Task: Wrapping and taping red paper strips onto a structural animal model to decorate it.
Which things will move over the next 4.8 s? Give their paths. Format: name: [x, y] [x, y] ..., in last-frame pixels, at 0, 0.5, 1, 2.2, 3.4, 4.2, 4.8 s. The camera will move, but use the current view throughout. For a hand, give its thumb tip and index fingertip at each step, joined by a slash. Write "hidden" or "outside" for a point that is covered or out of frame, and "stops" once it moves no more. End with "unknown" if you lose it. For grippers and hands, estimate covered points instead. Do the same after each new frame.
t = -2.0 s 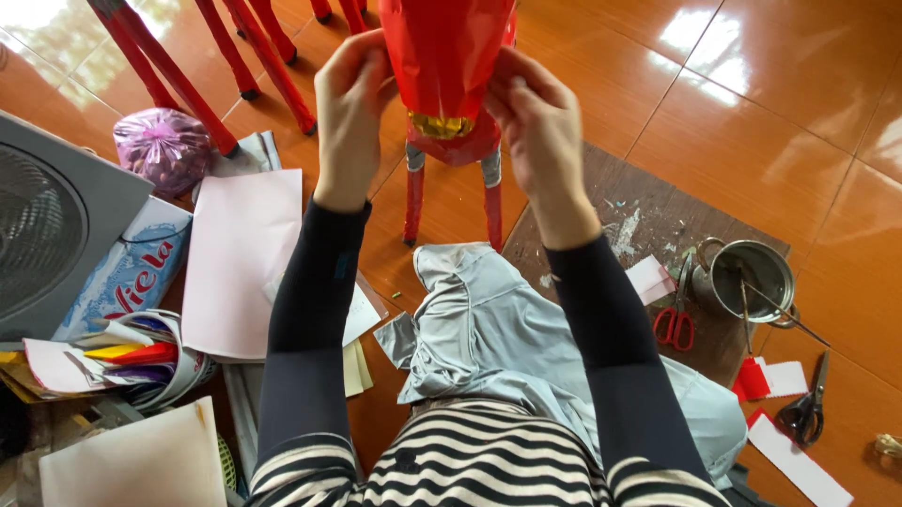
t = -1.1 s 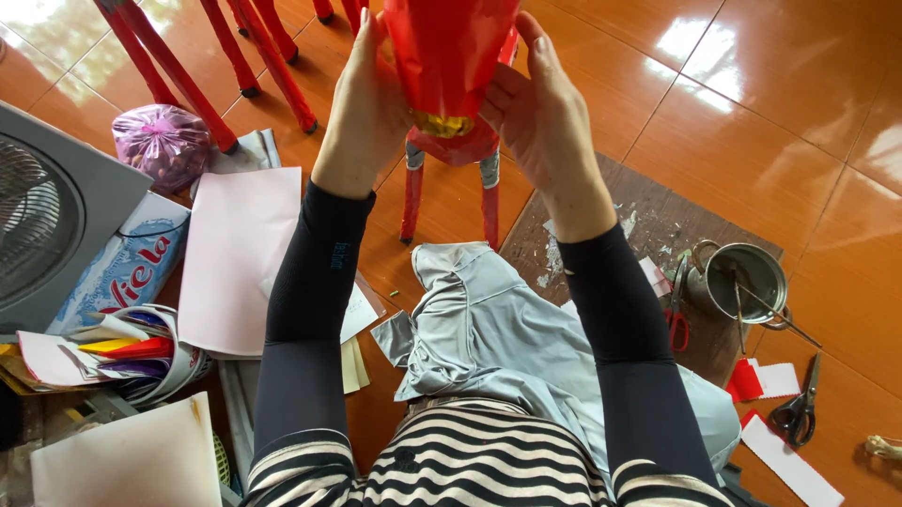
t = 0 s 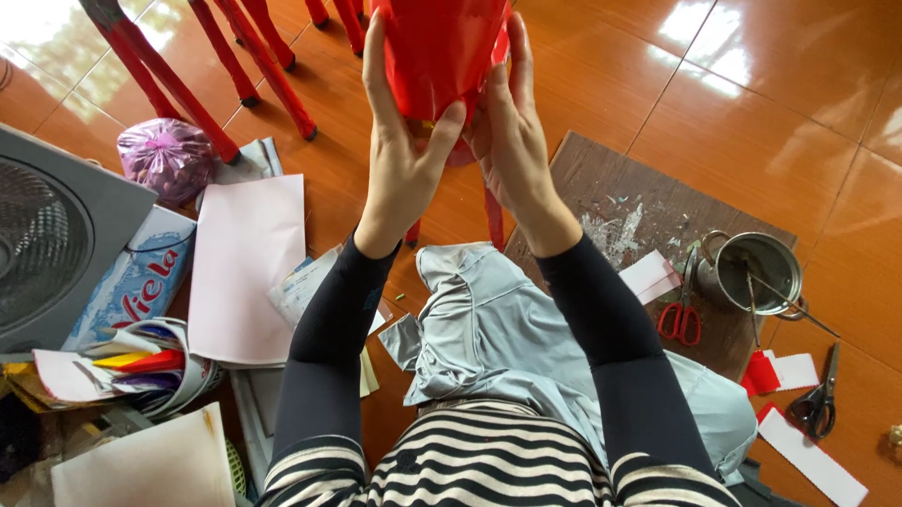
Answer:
red paper horse model: [444, 73] [439, 69] [437, 71] [443, 60] [453, 66] [449, 60] [450, 53]
left hand: [455, 106]/[373, 33] [416, 87]/[359, 32] [425, 94]/[356, 30] [466, 163]/[468, 131] [455, 156]/[478, 154] [457, 175]/[445, 127] [457, 168]/[441, 132]
right hand: [505, 71]/[514, 16] [470, 91]/[513, 31] [482, 90]/[515, 31] [495, 121]/[490, 90] [504, 114]/[491, 89] [498, 119]/[484, 106] [473, 152]/[498, 100]

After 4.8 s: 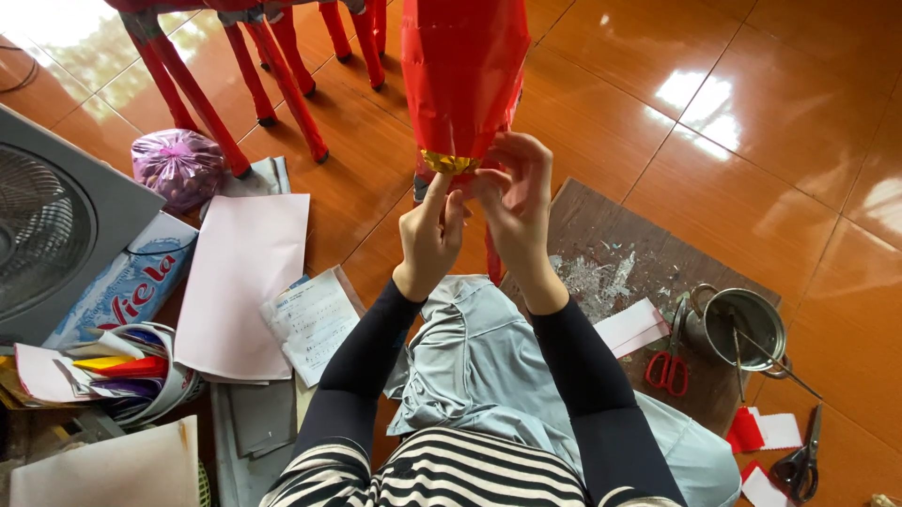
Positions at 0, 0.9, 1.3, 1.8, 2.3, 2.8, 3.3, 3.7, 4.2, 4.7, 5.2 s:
red paper horse model: [462, 87] [487, 93] [495, 103] [500, 104] [497, 96] [486, 95] [483, 88] [478, 86] [482, 84] [474, 92] [473, 90]
left hand: [458, 193]/[447, 158] [429, 118]/[451, 95] [436, 121]/[458, 106] [434, 127]/[434, 122] [447, 116]/[451, 98] [464, 105]/[471, 87] [406, 97]/[442, 72] [393, 49]/[445, 30] [399, 63]/[402, 22] [443, 63]/[420, 9] [390, 40]/[410, 12]
right hand: [475, 179]/[503, 134] [524, 154]/[513, 127] [526, 154]/[516, 131] [529, 152]/[520, 127] [529, 145]/[520, 117] [522, 144]/[519, 113] [510, 142]/[525, 98] [489, 145]/[506, 97] [513, 142]/[526, 98] [493, 146]/[526, 96] [518, 147]/[519, 102]

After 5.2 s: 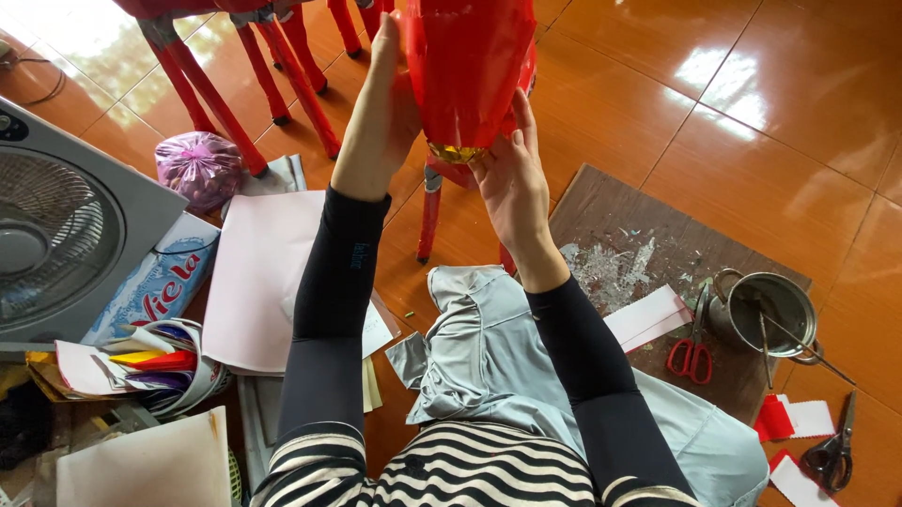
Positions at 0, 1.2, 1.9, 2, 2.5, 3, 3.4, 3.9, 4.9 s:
red paper horse model: [469, 77] [447, 76] [455, 84] [455, 81] [453, 89] [471, 80] [477, 77] [469, 84] [377, 119]
left hand: [381, 30]/[403, 1] [433, 163]/[375, 92] [392, 146]/[395, 95] [393, 145]/[393, 97] [392, 127]/[405, 90] [442, 135]/[442, 91] [459, 138]/[454, 93] [437, 118]/[421, 64] [451, 160]/[451, 166]
right hand: [517, 133]/[518, 88] [474, 122]/[486, 115] [471, 130]/[467, 112] [477, 141]/[471, 126] [526, 133]/[522, 92] [536, 125]/[523, 93] [501, 132]/[545, 87] [519, 116]/[524, 83] [610, 357]/[596, 341]

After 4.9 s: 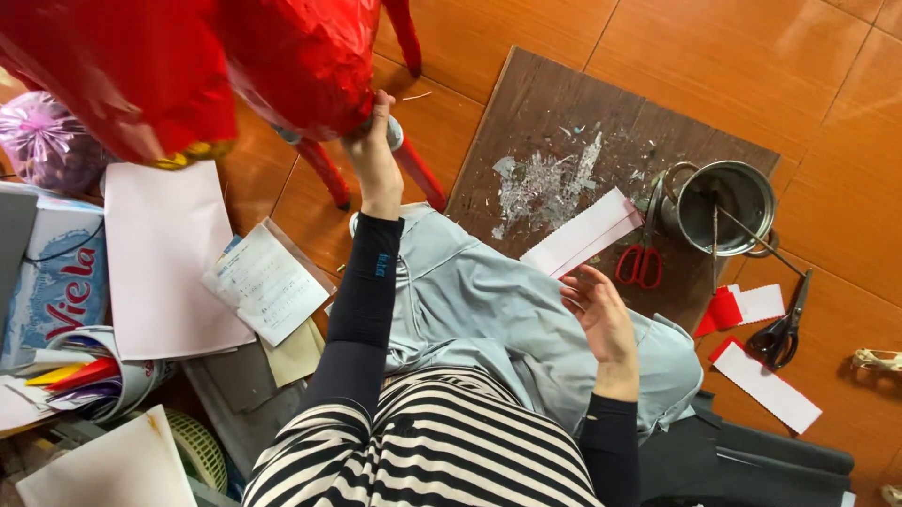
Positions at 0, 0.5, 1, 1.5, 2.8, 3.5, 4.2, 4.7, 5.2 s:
red paper horse model: [268, 63] [421, 64] [500, 95] [487, 67] [529, 103] [612, 53] [510, 87] [279, 271] [279, 271]
white printed booklet: [268, 282] [268, 282] [268, 282] [268, 282] [268, 282] [268, 282] [268, 282] [268, 282] [236, 340]
left hand: [380, 97]/[384, 102] [342, 108]/[344, 98] [410, 161]/[421, 133] [434, 186]/[427, 164] [431, 179]/[419, 165] [413, 147]/[392, 138] [443, 322]/[429, 295] [371, 351]/[373, 349] [271, 354]/[241, 375]
right hand: [603, 285]/[587, 268] [556, 244]/[545, 231] [559, 243]/[558, 232] [547, 201]/[563, 185] [548, 215]/[573, 205] [549, 202]/[559, 188] [535, 220]/[566, 197] [406, 419]/[384, 412] [395, 387]/[377, 379]

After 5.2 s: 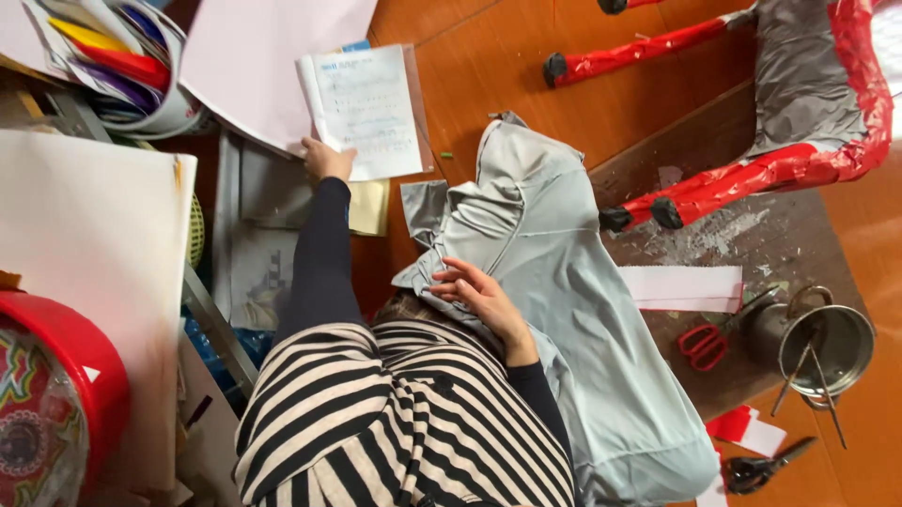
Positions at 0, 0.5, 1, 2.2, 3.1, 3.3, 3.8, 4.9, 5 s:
white printed booklet: [366, 113] [407, 91] [532, 210] [573, 246] [540, 266] [436, 177] [437, 207] stops
white booklet page: hidden hidden hidden hidden [602, 294] [660, 316] [630, 309] [764, 413] [711, 360]
left hand: [353, 150]/[314, 143] [362, 115]/[365, 95] [497, 174]/[510, 163] [543, 222]/[551, 217] [520, 212]/[552, 210] [416, 92]/[431, 86] [586, 319]/[626, 310] [611, 221]/[642, 209] [627, 303]/[656, 304]
right hand: [458, 281]/[442, 260] [463, 277]/[448, 256] [485, 266]/[525, 209] [576, 282]/[583, 267] [640, 302]/[637, 297] [717, 355]/[718, 355] [606, 329]/[617, 323] [727, 423]/[772, 428] [677, 371]/[724, 367]

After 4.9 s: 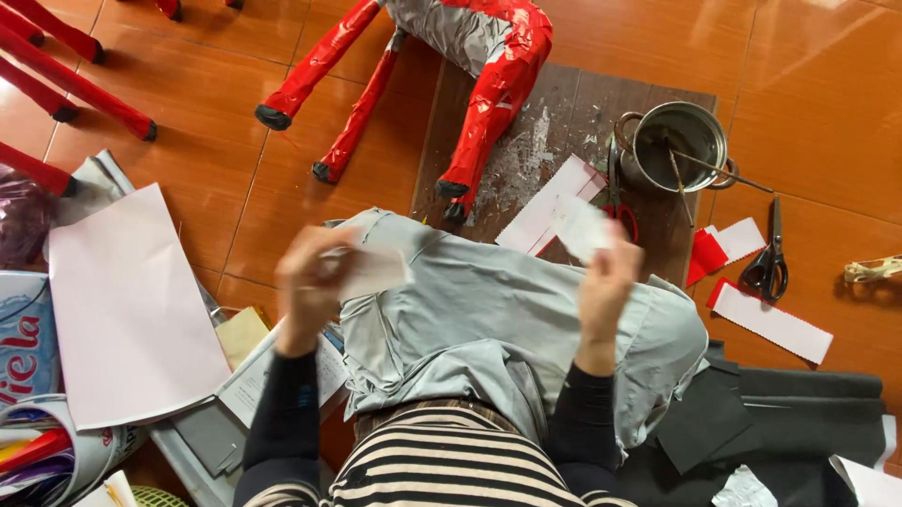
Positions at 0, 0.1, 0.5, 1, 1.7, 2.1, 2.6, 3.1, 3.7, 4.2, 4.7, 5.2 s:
white booklet page: [581, 228] [524, 237] [492, 262] [498, 262] [477, 254] [438, 286] [498, 267] [476, 234] [489, 251] [474, 248] [463, 282] [443, 251]
left hand: [358, 256]/[354, 233] [430, 279]/[437, 262] [477, 275]/[478, 264] [489, 270]/[489, 262] [484, 288]/[494, 280] [380, 308]/[383, 307] [501, 304]/[509, 292] [473, 219]/[479, 215] [468, 246]/[476, 226] [474, 267]/[484, 246] [464, 271]/[465, 257] [437, 258]/[444, 235]
right hand: [600, 246]/[613, 220] [538, 256]/[547, 224] [509, 276]/[511, 245] [496, 270]/[500, 264] [518, 247]/[510, 257] [587, 248]/[578, 255] [498, 275]/[501, 268] [493, 283]/[501, 258] [500, 260]/[501, 245] [487, 267]/[495, 237] [478, 276]/[476, 267] [499, 279]/[491, 254]

